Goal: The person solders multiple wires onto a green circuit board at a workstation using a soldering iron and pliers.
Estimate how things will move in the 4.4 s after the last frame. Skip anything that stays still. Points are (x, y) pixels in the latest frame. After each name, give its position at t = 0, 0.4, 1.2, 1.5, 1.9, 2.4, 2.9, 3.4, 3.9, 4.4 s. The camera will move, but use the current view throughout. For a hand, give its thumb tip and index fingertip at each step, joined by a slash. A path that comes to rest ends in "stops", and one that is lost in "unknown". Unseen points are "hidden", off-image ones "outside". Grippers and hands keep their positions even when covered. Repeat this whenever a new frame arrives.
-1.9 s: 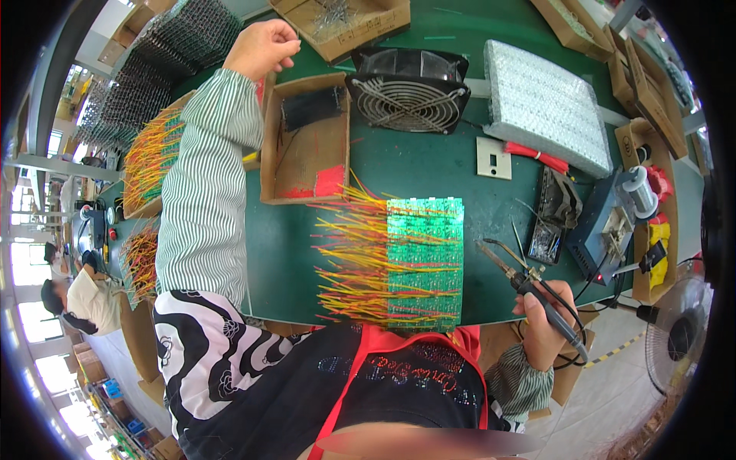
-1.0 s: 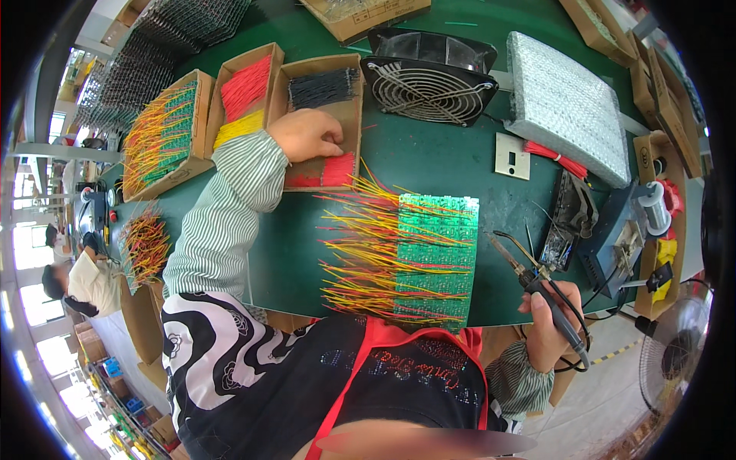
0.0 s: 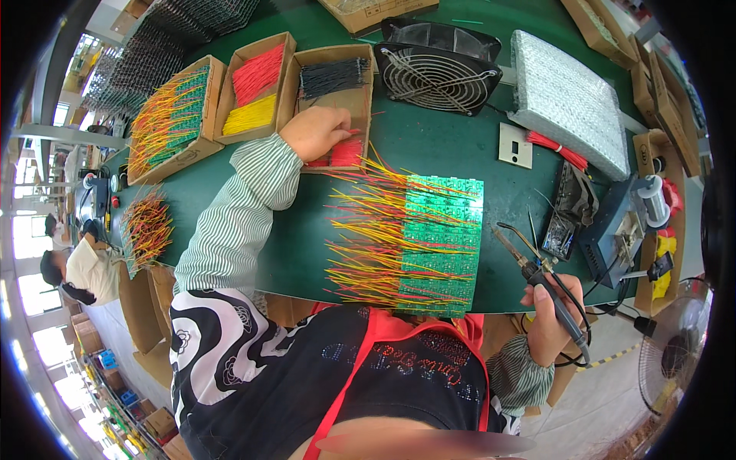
soldering iron with solder feed tube: (541, 283) (540, 281) (527, 272) (520, 267) (520, 266) (494, 253) (481, 243) (494, 249) (503, 252) (503, 249)
small bunch of short red wires: (348, 135) (346, 128) (341, 115) (344, 106) (337, 108) (400, 193) (389, 191) (389, 192) (416, 194) (416, 195)
left hand: (345, 136)/(342, 130) (331, 120)/(329, 117) (346, 120)/(347, 115) (350, 113)/(352, 105) (341, 116)/(341, 113) (404, 198)/(400, 189) (401, 200)/(394, 194) (401, 202)/(394, 195) (421, 203)/(414, 195) (422, 201)/(416, 196)
right hand: (540, 286)/(548, 278) (539, 287)/(548, 278) (525, 279)/(537, 267) (516, 276)/(529, 261) (515, 273)/(528, 260) (488, 258)/(501, 247) (474, 248)/(484, 237) (490, 255)/(502, 244) (497, 258)/(507, 247) (498, 255)/(507, 244)

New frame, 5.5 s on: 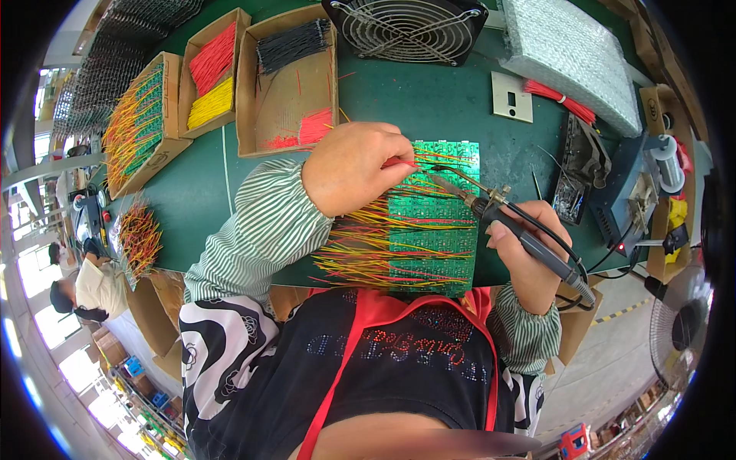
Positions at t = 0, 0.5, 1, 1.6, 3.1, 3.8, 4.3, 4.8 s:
soldering iron with solder feed tube: (499, 221) (518, 230) (522, 226) hidden (535, 252) (475, 249) (490, 254) (498, 254)
small bunch of short red wires: (400, 162) (398, 153) (434, 164) (432, 165) (436, 148) (376, 194) (375, 185) (410, 198)
left hand: (409, 169)/(401, 163) (401, 159)/(393, 154) (435, 168)/(426, 162) (430, 168)/(423, 162) (439, 159)/(430, 152) (387, 204)/(380, 194) (378, 193)/(374, 184) (408, 203)/(403, 197)
right hand: (493, 227)/(504, 214) (514, 238)/(527, 225) (518, 231)/(527, 220) unknown

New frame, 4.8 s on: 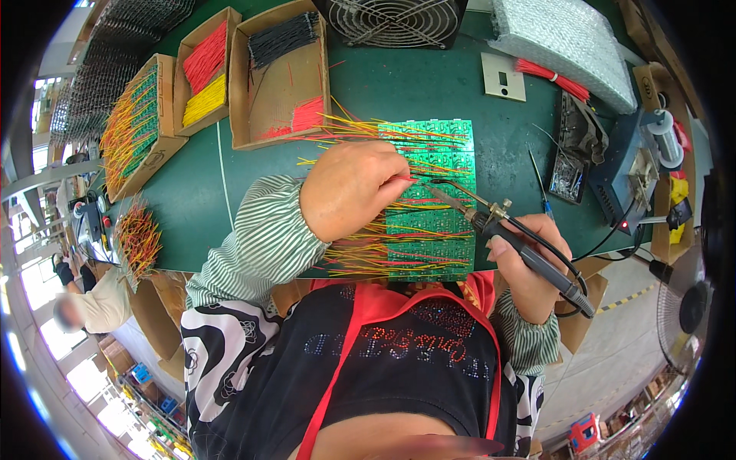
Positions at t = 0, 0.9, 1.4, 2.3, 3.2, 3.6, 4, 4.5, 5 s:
soldering iron with solder feed tube: (498, 232) (521, 239) (513, 234) (536, 241) (538, 253) (486, 270) (472, 261) (485, 266) (494, 266)
small bunch of short red wires: (405, 179) (431, 181) (433, 176) (454, 177) (438, 167) (386, 211) (379, 211) (378, 211) (408, 210)
left hand: (403, 185)/(397, 179) (428, 187)/(419, 179) (430, 183)/(421, 177) (449, 183)/(440, 177) (431, 179)/(425, 170) (384, 217)/(378, 210) (381, 216)/(371, 213) (380, 217)/(372, 211) (406, 216)/(399, 209)
right hand: (493, 241)/(505, 229) (515, 249)/(528, 235) (508, 244)/(521, 230) (533, 248)/(543, 238) (534, 265)/(547, 253) (481, 283)/(498, 268) (468, 270)/(481, 260) (482, 276)/(496, 264) (491, 275)/(505, 263)

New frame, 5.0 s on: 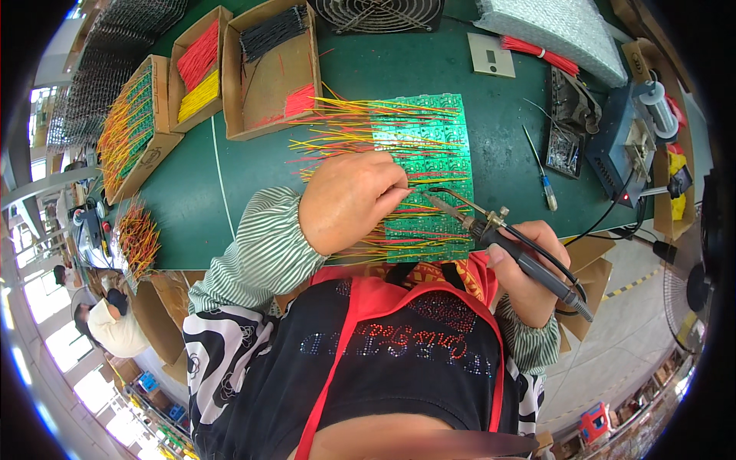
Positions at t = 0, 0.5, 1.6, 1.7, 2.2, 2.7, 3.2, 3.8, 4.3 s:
soldering iron with solder feed tube: (496, 240) (501, 239) (520, 240) (523, 241) (534, 242) (534, 240) (542, 236) (540, 224) (539, 218)
small bunch of short red wires: (404, 189) (404, 188) (432, 185) (432, 185) (453, 184) (454, 185) hidden hidden hidden
small bunch of short red wires: hidden hidden hidden hidden hidden hidden hidden (307, 95) (303, 79)
left hand: (403, 194)/(394, 188) (403, 194)/(394, 189) (426, 192)/(418, 186) (426, 192)/(418, 186) (447, 191)/(440, 184) (448, 190)/(441, 184) (411, 182)/(406, 174) (306, 93)/(303, 87) (300, 83)/(297, 80)
right hand: (493, 249)/(507, 237) (497, 250)/(511, 237) (514, 250)/(527, 237) (518, 250)/(530, 238) (531, 251)/(543, 240) (529, 249)/(541, 239) (540, 245)/(550, 235) (538, 230)/(548, 222) (537, 225)/(546, 215)

